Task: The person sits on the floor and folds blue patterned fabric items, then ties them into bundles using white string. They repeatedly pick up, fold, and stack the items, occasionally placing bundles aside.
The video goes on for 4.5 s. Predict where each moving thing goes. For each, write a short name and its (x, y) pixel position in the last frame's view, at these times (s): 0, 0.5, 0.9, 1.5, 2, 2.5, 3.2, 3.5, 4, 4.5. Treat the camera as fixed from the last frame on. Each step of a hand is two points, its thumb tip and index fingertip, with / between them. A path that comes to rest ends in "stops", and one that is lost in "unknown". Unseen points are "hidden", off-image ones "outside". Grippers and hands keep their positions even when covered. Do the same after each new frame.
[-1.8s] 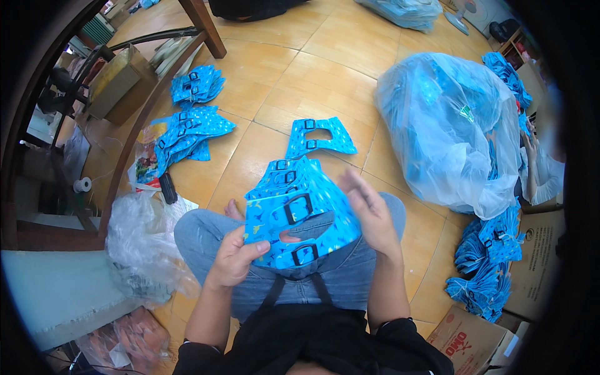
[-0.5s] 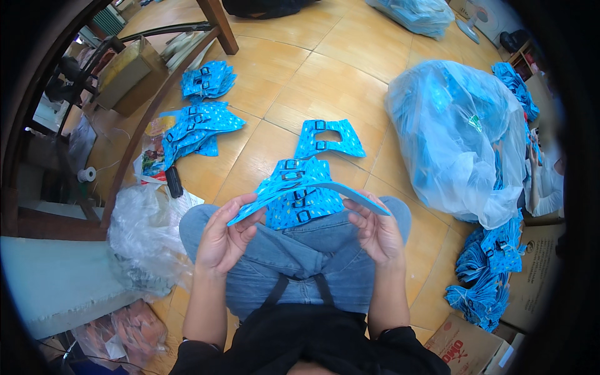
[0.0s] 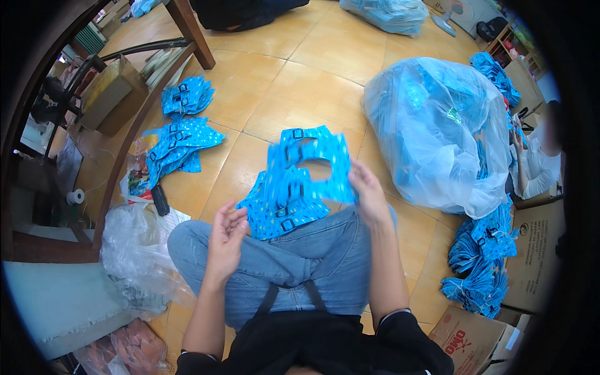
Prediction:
blue patterned fabric piece with buckles: (309, 169) (309, 144) stops
blue patterned fabric piece with buckles: (287, 215) (287, 215) (287, 215) (279, 215) (287, 219) (286, 227) (292, 192) (289, 194) (271, 211) (275, 220)
left hand: (248, 224)/(241, 204) (264, 235)/(261, 217) (268, 212)/(260, 193) (242, 208)/(244, 199) (246, 228)/(247, 217) (239, 232)/(241, 218) (218, 221)/(237, 215) (220, 225)/(238, 208) (264, 246)/(271, 214) (281, 246)/(288, 225)
right hand: (347, 173)/(343, 160) (339, 141)/(343, 134) (314, 165)/(317, 156) (319, 198)/(314, 192) (342, 206)/(340, 198) (344, 212)/(345, 204) (363, 203)/(337, 196) (356, 210)/(335, 197) (313, 233)/(322, 204) (314, 221)/(296, 214)

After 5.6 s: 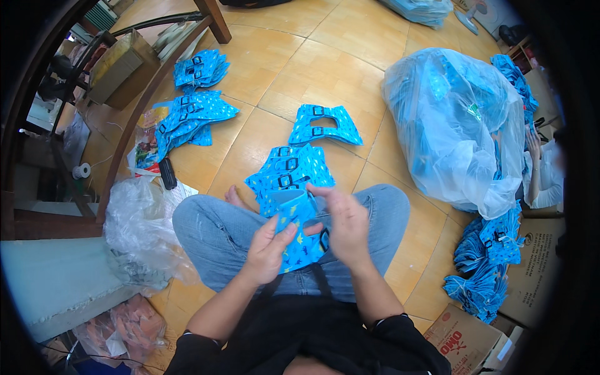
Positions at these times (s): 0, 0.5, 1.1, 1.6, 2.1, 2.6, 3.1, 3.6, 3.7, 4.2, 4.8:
blue patterned fabric piece with buckles: (300, 230) (288, 200) (314, 165) (328, 97) (325, 124) stops
blue patterned fabric piece with buckles: (298, 172) (298, 172) (298, 172) (298, 172) (298, 172) (283, 182) (216, 236) (287, 207) (292, 205) (267, 199) (271, 211)
left hand: (292, 226)/(303, 205) (247, 199)/(256, 181) (253, 203)/(254, 179) (273, 215)/(275, 197) (291, 223)/(295, 210) (284, 229)/(288, 215) (261, 203)/(258, 183) (256, 199)/(253, 177) (248, 201)/(252, 179) (243, 209)/(252, 178) (287, 226)/(288, 200)
right hand: (335, 195)/(318, 189) (343, 196)/(340, 178) (366, 173)/(370, 156) (365, 111)/(364, 105) (330, 148)/(335, 135) (308, 184)/(322, 161) (338, 188)/(365, 161) (350, 188)/(370, 161) (362, 183)/(353, 166) (353, 195)/(340, 179) (309, 210)/(307, 192)

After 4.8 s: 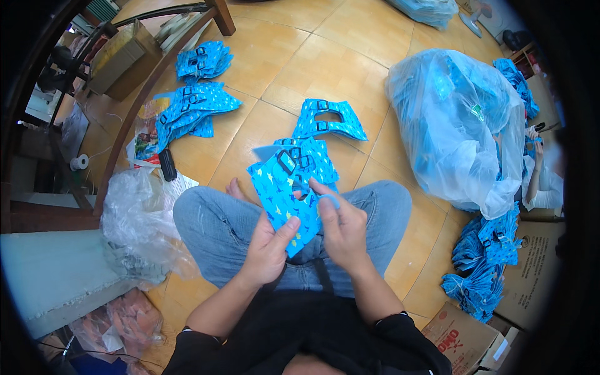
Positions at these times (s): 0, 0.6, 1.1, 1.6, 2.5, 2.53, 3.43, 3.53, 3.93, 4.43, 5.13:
blue patterned fabric piece with buckles: (289, 200) (282, 199) (305, 225) (294, 196) (316, 162) (319, 159) (329, 119) stops
blue patterned fabric piece with buckles: (311, 162) (311, 162) (311, 162) (311, 162) (311, 162) (311, 162) (311, 162) (311, 162) (300, 167) (275, 170) (358, 163)
left hand: (294, 219)/(294, 192) (283, 208)/(282, 180) (306, 224)/(314, 199) (255, 194)/(253, 163) (254, 196)/(253, 177) (255, 196)/(254, 179) (267, 203)/(270, 189) (267, 204)/(270, 191) (268, 205)/(272, 191) (250, 199)/(244, 180) (255, 196)/(255, 173)
right hand: (316, 203)/(314, 184) (310, 222)/(313, 184) (333, 190)/(312, 184) (348, 188)/(341, 173) (364, 168)/(361, 155) (365, 163)/(361, 151) (362, 120)/(368, 116) (362, 117)/(366, 113) (299, 188)/(301, 174) (307, 191)/(307, 178) (365, 184)/(357, 173)

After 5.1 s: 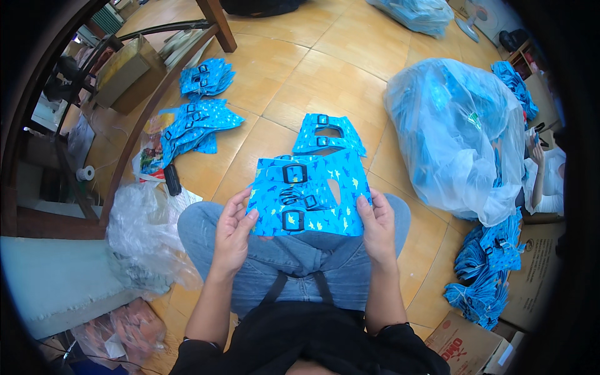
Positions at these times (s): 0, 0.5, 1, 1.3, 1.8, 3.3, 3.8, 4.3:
blue patterned fabric piece with buckles: (307, 195) (313, 195) (313, 196) (302, 200) (300, 201) (277, 247) (278, 246) (286, 229)
left hand: (255, 212)/(255, 190) (251, 230)/(251, 190) (247, 235)/(249, 191) (250, 242)/(253, 191) (254, 237)/(250, 189) (281, 253)/(273, 202) (282, 252)/(271, 198) (267, 226)/(243, 181)
right hand: (360, 199)/(353, 188) (367, 196)/(355, 186) (378, 192)/(360, 184) (374, 192)/(361, 184) (375, 194)/(362, 186) (301, 252)/(294, 244) (301, 254)/(297, 244) (332, 223)/(326, 204)

